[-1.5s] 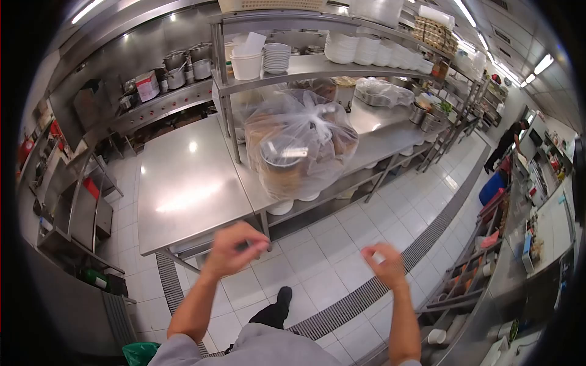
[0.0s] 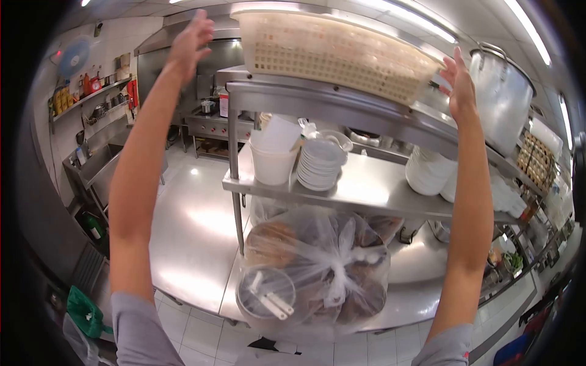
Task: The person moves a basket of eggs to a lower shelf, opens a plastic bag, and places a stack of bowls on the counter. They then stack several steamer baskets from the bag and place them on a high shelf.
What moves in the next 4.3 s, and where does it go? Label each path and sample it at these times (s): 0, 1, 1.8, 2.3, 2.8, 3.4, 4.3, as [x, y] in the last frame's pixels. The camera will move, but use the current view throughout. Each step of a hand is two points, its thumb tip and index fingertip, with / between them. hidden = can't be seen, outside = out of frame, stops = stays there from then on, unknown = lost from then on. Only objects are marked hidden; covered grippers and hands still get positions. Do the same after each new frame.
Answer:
cream plastic basket of eggs: [334, 57] [369, 68] outside outside outside outside outside
left hand: [200, 13]/[213, 21] outside/[260, 2] outside outside outside outside outside
right hand: [457, 48]/[445, 52] [477, 72]/[473, 71] [506, 354]/[494, 347] outside outside outside outside

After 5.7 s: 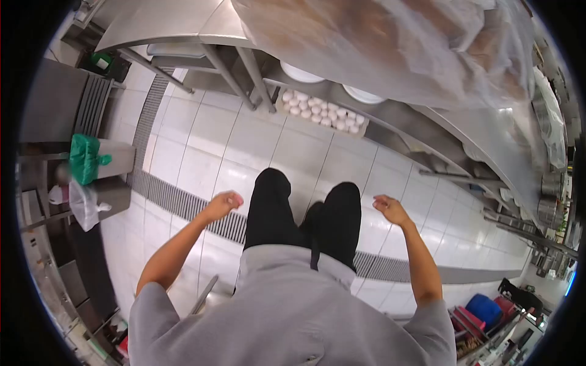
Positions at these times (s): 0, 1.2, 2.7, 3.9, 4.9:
large clear plastic bag: [385, 50] [385, 50] [385, 50] [371, 25] [353, 66]
left hand: [239, 206]/[241, 205] [250, 262]/[240, 257] unknown
right hand: [374, 208]/[376, 202] [372, 282]/[379, 289] unknown

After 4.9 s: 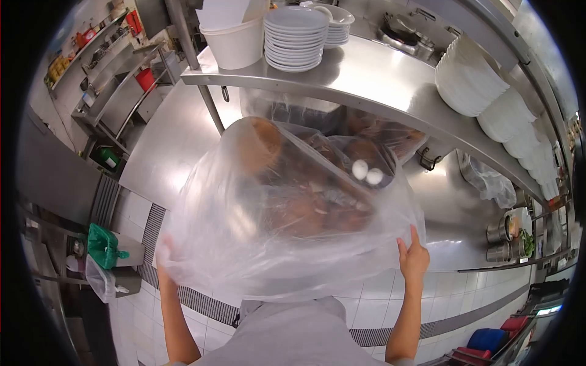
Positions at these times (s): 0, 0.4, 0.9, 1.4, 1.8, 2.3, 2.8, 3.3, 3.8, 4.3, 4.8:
large clear plastic bag: [293, 215] [301, 206] [296, 189] [300, 196] [284, 190] [270, 193] [238, 172] [304, 184] [287, 192] [281, 184] [281, 184]
bamboo steamer with two white buns: [366, 165] [366, 165] [366, 165] [366, 165] [368, 168] [370, 169] [237, 220] [143, 185] [164, 175] [143, 196] hidden
left hand: [165, 240]/[159, 227] [214, 262]/[203, 216] [189, 145]/[184, 141] [207, 154]/[208, 157] [197, 218]/[191, 205] [165, 218]/[180, 215] [181, 199]/[201, 207] [225, 219]/[230, 216] [205, 228]/[212, 223] [171, 231]/[125, 202] [461, 159]/[447, 125]
right hand: [397, 242]/[410, 228] [404, 199]/[425, 184] [393, 145]/[397, 148] [384, 165]/[381, 161] [386, 190]/[388, 177] [390, 193]/[392, 180] [299, 253]/[283, 238] [151, 201]/[146, 196] [162, 203]/[158, 194] [387, 271]/[400, 245] [458, 275]/[462, 263]

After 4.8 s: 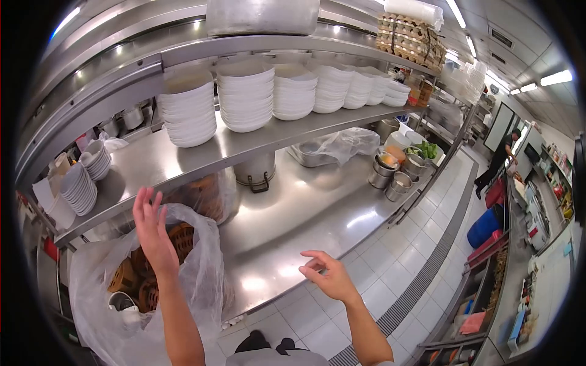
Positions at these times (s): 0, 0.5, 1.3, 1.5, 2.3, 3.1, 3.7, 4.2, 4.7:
stack of white square bowls: [189, 108] [189, 108] [189, 127] [210, 146] [339, 204] [351, 166] [358, 158] stops
left hand: [143, 204]/[139, 185] [146, 133]/[152, 131] [144, 141]/[156, 135] [157, 179]/[165, 173] [316, 214]/[314, 209] [339, 167]/[332, 167] [340, 168]/[331, 169] [311, 225]/[305, 221] [133, 338]/[126, 348]
right hand: [299, 267]/[300, 252] [264, 173]/[265, 156] [202, 160]/[234, 117] [236, 186]/[261, 135] [350, 223]/[350, 199] [354, 184]/[359, 170] [370, 215]/[367, 203] [334, 213]/[326, 202] [219, 272]/[198, 255]

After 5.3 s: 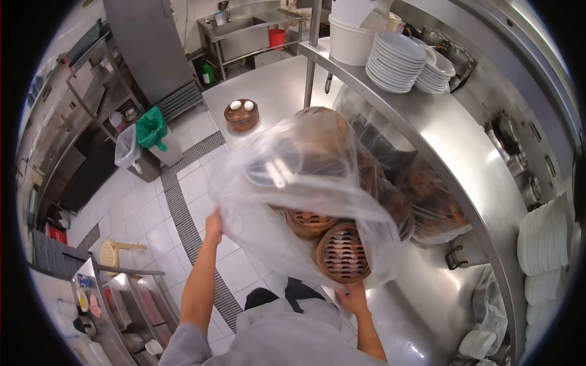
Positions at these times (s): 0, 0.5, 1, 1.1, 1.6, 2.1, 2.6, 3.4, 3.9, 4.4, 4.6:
large clear plastic bag: [307, 197] [308, 191] [321, 192] [322, 185] [317, 197] [298, 224] [307, 211] [296, 213] [305, 214] [313, 215] [313, 215]
left hand: [217, 205]/[222, 206] [238, 156]/[238, 146] [298, 108]/[298, 103] [300, 107]/[301, 100] [301, 111]/[302, 112] [287, 141]/[290, 136] [244, 158]/[243, 147] [246, 171]/[244, 177] [239, 188]/[236, 190] [232, 114]/[231, 101] [330, 89]/[324, 49]
right hand: [340, 292]/[342, 286] [380, 243]/[400, 229] [408, 201]/[416, 194] [403, 196]/[409, 187] [386, 166]/[390, 177] [383, 187]/[387, 193] [407, 254]/[402, 259] [346, 297]/[348, 294] [362, 302]/[370, 307] [425, 107]/[459, 93] [419, 87]/[446, 70]

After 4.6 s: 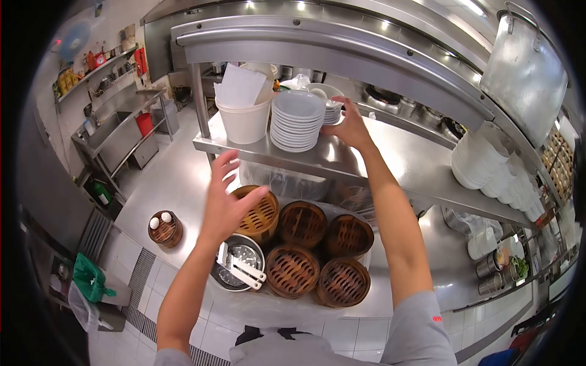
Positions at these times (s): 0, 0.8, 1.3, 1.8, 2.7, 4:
stack of small round plates: [297, 121] [320, 125] [402, 149] [438, 160] stops
stack of small bowls with spoon: [328, 103] [354, 112] [403, 124] [417, 132] stops
white tub holding paper sheets: [244, 114] [244, 114] [244, 114] [244, 114] [244, 111] [363, 130]
left hand: [267, 189]/[235, 148] [328, 150]/[295, 113] [404, 174]/[379, 134] [438, 185]/[418, 145] [261, 129]/[204, 104] [340, 159]/[374, 114]
right hand: [320, 128]/[335, 97] [360, 139]/[366, 114] [411, 154]/[417, 132] [438, 165]/[443, 139] [268, 105]/[268, 76] [381, 142]/[400, 127]

